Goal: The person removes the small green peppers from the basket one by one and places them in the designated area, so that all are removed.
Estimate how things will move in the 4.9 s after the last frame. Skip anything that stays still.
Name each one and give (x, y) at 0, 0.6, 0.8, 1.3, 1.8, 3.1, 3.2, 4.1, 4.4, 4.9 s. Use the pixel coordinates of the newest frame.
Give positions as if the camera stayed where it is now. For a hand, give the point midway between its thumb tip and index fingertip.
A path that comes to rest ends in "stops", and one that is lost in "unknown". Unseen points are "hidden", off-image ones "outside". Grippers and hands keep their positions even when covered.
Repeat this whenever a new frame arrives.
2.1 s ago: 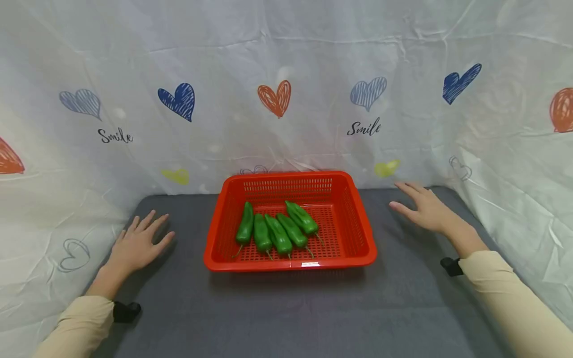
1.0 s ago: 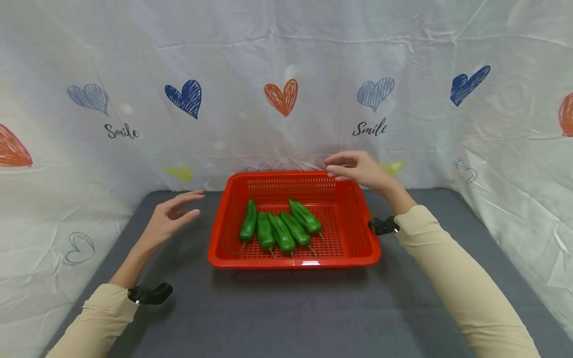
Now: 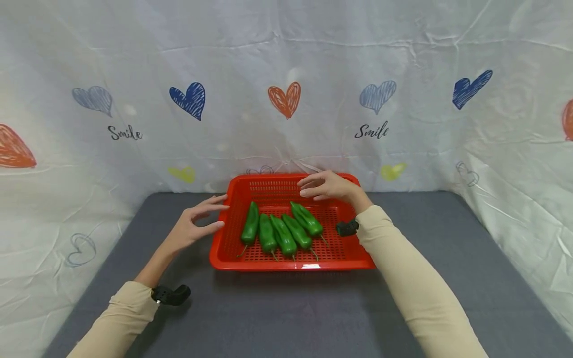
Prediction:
green pepper: (307, 220) (307, 220) (307, 220) (307, 220) (308, 220) (305, 213) (305, 211) (308, 196) (317, 197) (334, 197)
right hand: (299, 190) (294, 195) (295, 195) (296, 199) (295, 207) (292, 198) (292, 196) (297, 178) (307, 177) (325, 177)

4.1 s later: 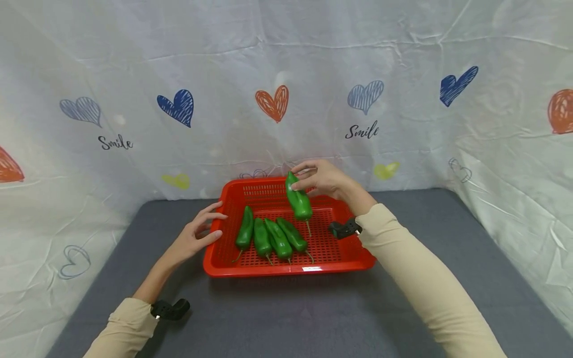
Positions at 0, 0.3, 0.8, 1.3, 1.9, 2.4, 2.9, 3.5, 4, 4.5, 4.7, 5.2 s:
green pepper: (299, 199) (308, 199) (326, 198) (344, 197) (370, 193) (382, 196) (388, 204) (383, 213) (380, 215) stops
right hand: (289, 180) (298, 179) (316, 179) (337, 177) (364, 175) (377, 179) (383, 187) (379, 197) (376, 200) (376, 204) (376, 205) (385, 199)

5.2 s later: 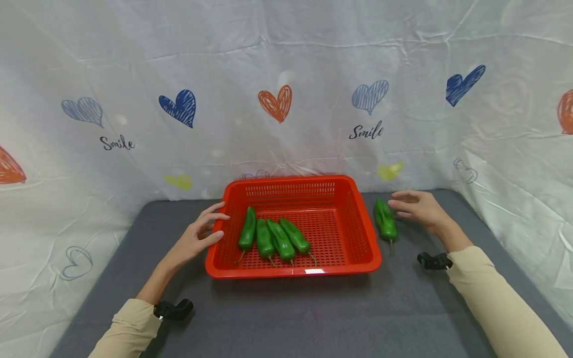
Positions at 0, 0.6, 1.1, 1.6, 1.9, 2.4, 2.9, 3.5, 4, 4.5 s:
right hand: (389, 200) (380, 189) (361, 177) (338, 167) (324, 166) (303, 166) (287, 173) (277, 184) (278, 200) (280, 213)

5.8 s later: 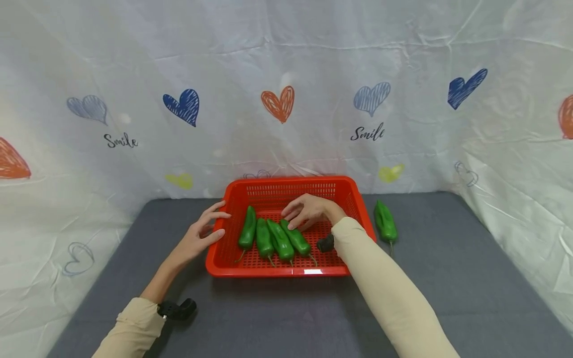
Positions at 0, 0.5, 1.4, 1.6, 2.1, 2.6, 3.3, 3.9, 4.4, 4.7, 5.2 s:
green pepper: (297, 240) (298, 239) (300, 237) (300, 235) (299, 228) (295, 217) (299, 202) (313, 202) (332, 203) (344, 202) (363, 200)
right hand: (283, 222) (283, 222) (284, 221) (285, 219) (286, 210) (283, 197) (291, 182) (305, 181) (326, 182) (339, 181) (357, 180)

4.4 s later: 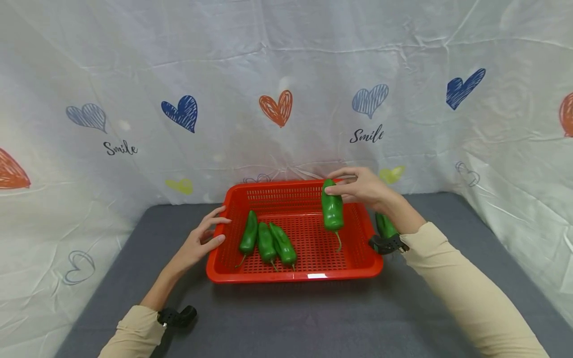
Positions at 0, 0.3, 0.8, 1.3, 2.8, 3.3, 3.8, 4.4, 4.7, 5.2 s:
green pepper: (332, 206) (344, 205) (362, 203) (383, 205) (405, 220) stops
right hand: (325, 185) (338, 184) (357, 182) (376, 184) (400, 202) (397, 205) (397, 206) (402, 198) (399, 193) (380, 185)

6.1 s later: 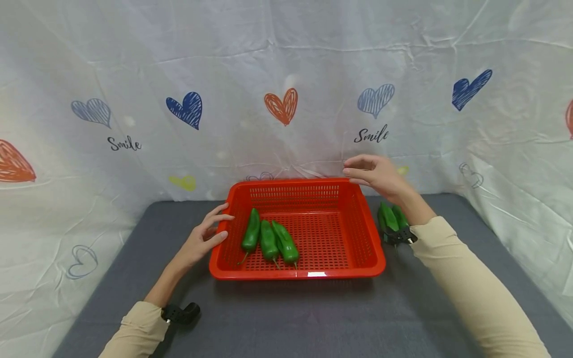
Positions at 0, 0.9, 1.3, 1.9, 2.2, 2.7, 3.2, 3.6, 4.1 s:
right hand: (343, 170) (305, 175) (289, 183) (281, 192) (277, 195) (270, 202) (272, 219) (273, 226) (274, 227)

